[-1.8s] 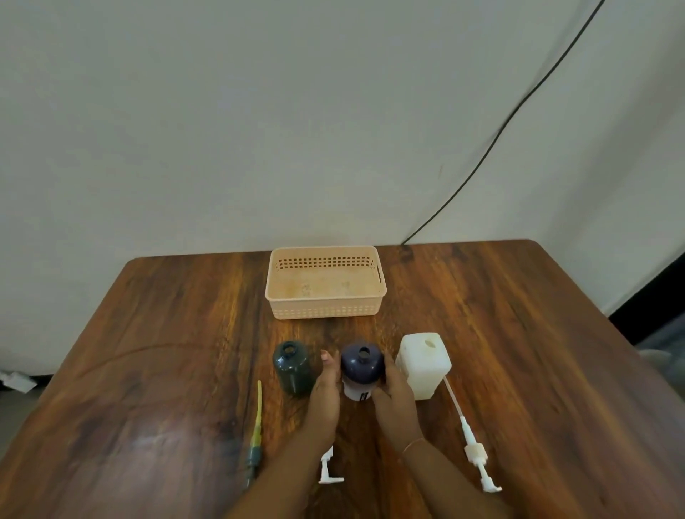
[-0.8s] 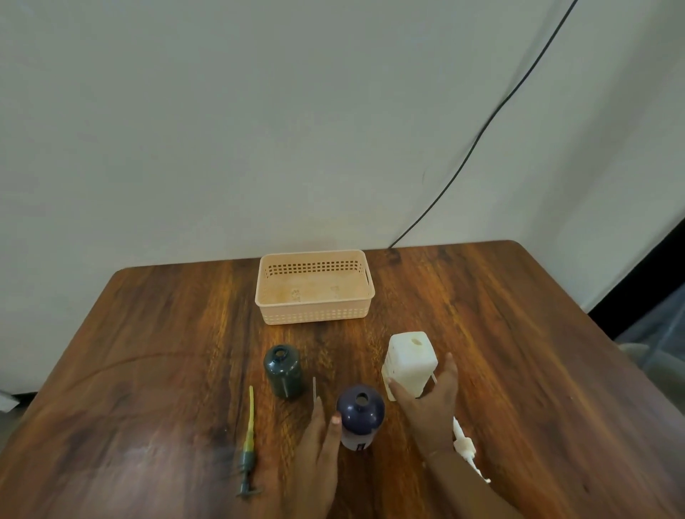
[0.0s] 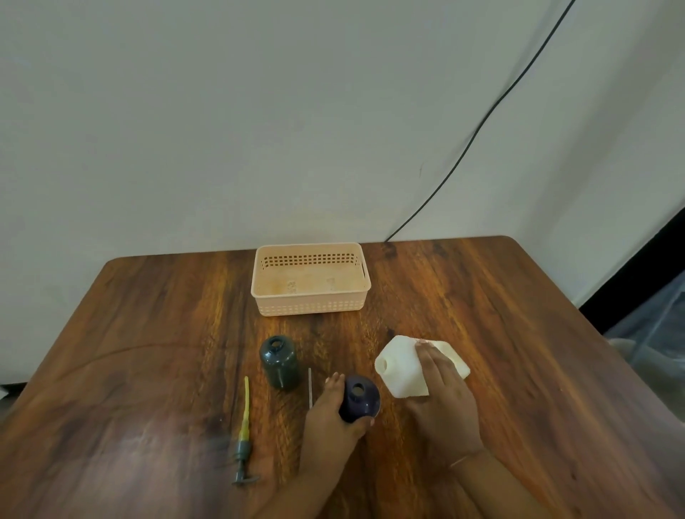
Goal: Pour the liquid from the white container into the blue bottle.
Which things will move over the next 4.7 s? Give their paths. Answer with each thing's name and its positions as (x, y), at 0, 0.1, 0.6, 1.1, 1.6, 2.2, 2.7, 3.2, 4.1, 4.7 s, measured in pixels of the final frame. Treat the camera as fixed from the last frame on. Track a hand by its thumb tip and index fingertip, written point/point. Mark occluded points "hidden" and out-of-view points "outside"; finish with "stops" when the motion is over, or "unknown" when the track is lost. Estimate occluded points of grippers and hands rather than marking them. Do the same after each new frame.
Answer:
white container: (418, 366) (419, 367) (414, 366) (412, 361) (410, 359) (410, 355) (409, 355) (408, 354) (407, 353) (404, 369)
right hand: (397, 405)/(416, 350) (400, 407)/(414, 351) (406, 415)/(397, 359) (408, 409)/(391, 358) (409, 408)/(391, 358) (408, 410)/(388, 357) (408, 409)/(387, 356) (409, 408)/(387, 355) (410, 403)/(386, 354) (393, 396)/(405, 346)

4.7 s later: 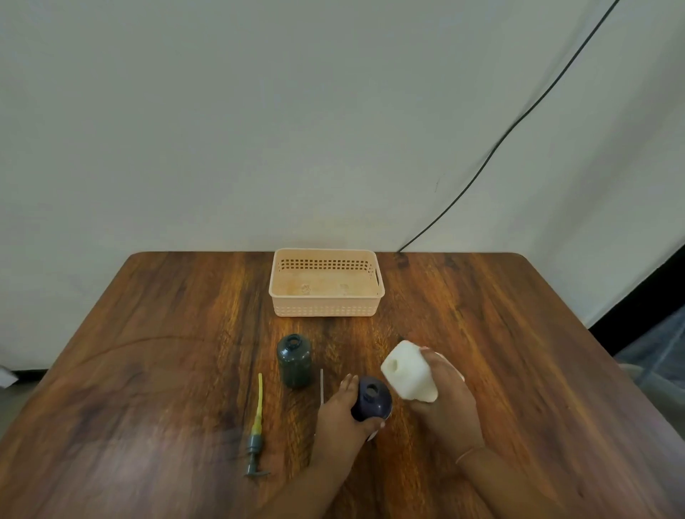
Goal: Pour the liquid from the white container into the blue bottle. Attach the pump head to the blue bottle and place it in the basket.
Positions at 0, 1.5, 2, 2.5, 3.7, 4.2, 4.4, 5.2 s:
blue bottle: (372, 403) (365, 418) (365, 418) (365, 418) (366, 414) (366, 412) (367, 412) (365, 398)
short white pump head: (322, 393) (322, 393) (324, 438) (371, 402) (372, 389) (372, 385) (373, 386) (366, 370)
left hand: (383, 416)/(351, 371) (298, 406)/(315, 417) unknown
right hand: (405, 400)/(419, 351) (317, 511)/(306, 465) (335, 453)/(312, 425) (366, 407)/(362, 390) (367, 409)/(378, 355) (369, 391)/(388, 345) (374, 396)/(377, 347) (374, 409)/(370, 386)

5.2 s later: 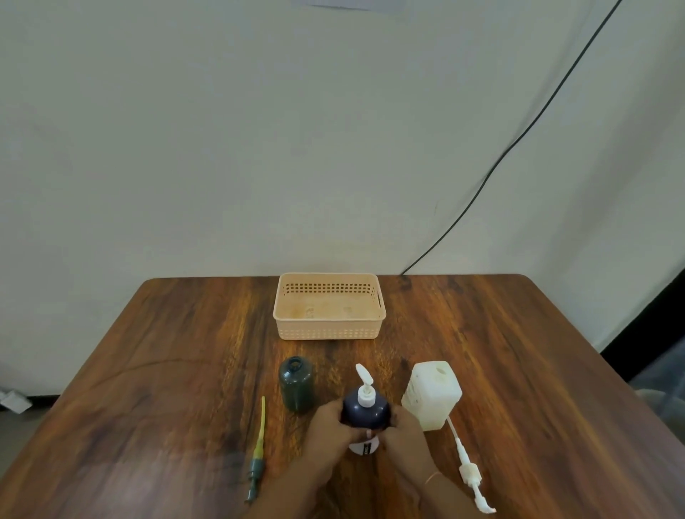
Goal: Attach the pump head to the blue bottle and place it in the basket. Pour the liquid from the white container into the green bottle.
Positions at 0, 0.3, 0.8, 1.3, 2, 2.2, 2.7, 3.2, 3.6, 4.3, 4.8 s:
blue bottle: (366, 421) (357, 322) (342, 294) stops
green bottle: (298, 384) (298, 384) (298, 384) (298, 384) (298, 384) (299, 387) (326, 439) (326, 434) stops
white container: (431, 395) (431, 395) (431, 395) (431, 395) (431, 395) (431, 395) (431, 395) (431, 395) (424, 391) (382, 391) (378, 383)
short white pump head: (366, 392) (357, 293) (342, 270) stops
left hand: (372, 437)/(360, 404) (350, 323)/(356, 313) (328, 293)/(326, 284) (326, 291)/(328, 281) (272, 356)/(282, 360) (280, 363)/(292, 372) (303, 421)/(315, 428) (304, 432)/(301, 422) (335, 447)/(314, 397) (331, 445)/(317, 401) (332, 445)/(317, 402)
right hand: (374, 432)/(370, 408) (368, 328)/(361, 315) (353, 296)/(346, 285) (350, 292)/(344, 284) (317, 398)/(314, 366) (302, 406)/(296, 374) (330, 459)/(323, 431) (402, 407)/(448, 402) (400, 391)/(441, 376) (359, 437)/(355, 387) (361, 437)/(350, 384)

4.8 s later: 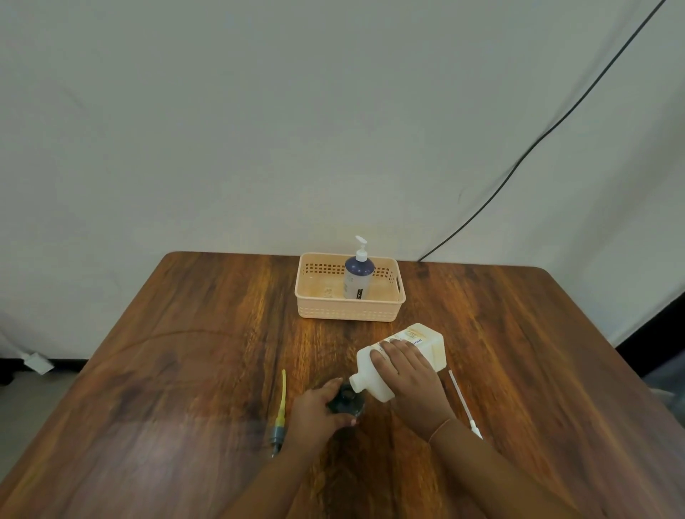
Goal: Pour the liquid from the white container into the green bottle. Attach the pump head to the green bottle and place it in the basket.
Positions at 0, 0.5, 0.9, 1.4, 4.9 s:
white container: (399, 363) (399, 359) (397, 355) (397, 357) (432, 392)

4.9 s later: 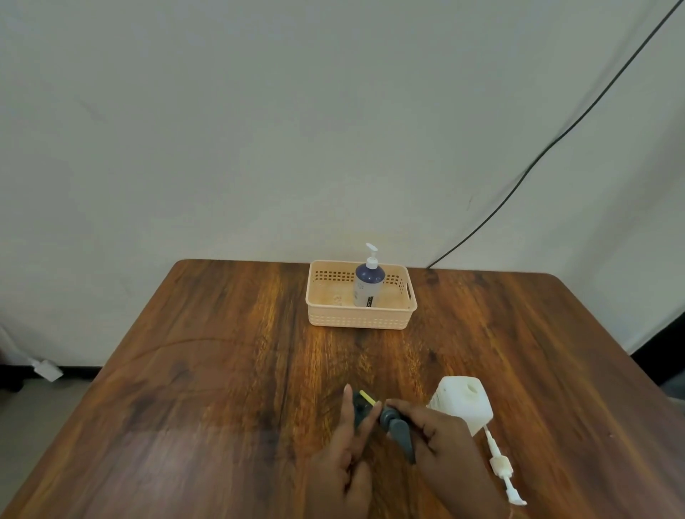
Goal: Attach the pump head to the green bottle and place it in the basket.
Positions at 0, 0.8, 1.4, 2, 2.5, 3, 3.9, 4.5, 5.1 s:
green bottle: hidden (360, 420) (353, 414) (354, 415) (354, 414) (356, 415) (340, 289) (334, 284) (332, 286)
green pump head with yellow tube: hidden (365, 396) (360, 394) (363, 392) (364, 397) (360, 392) (339, 258) (335, 261) (331, 258)

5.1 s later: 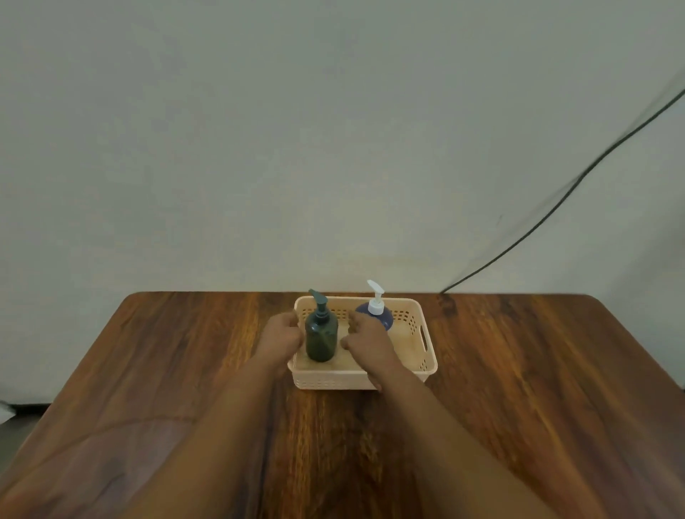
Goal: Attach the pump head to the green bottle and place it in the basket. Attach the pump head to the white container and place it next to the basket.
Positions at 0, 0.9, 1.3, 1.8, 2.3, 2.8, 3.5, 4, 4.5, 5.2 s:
white container: hidden outside outside outside outside outside outside outside outside (523, 369)
long white pump head with cream collar: hidden outside outside outside outside outside outside outside (563, 476) (491, 326)
left hand: (304, 338)/(310, 326) outside/(479, 478) outside/(480, 486) outside/(480, 485) outside/(484, 491) outside/(483, 492) outside/(484, 492) outside/(486, 492) outside/(502, 496) (465, 377)/(462, 341)
right hand: (344, 342)/(346, 316) outside outside outside outside outside outside/(542, 485) outside/(546, 486) outside/(529, 515) (485, 381)/(474, 359)

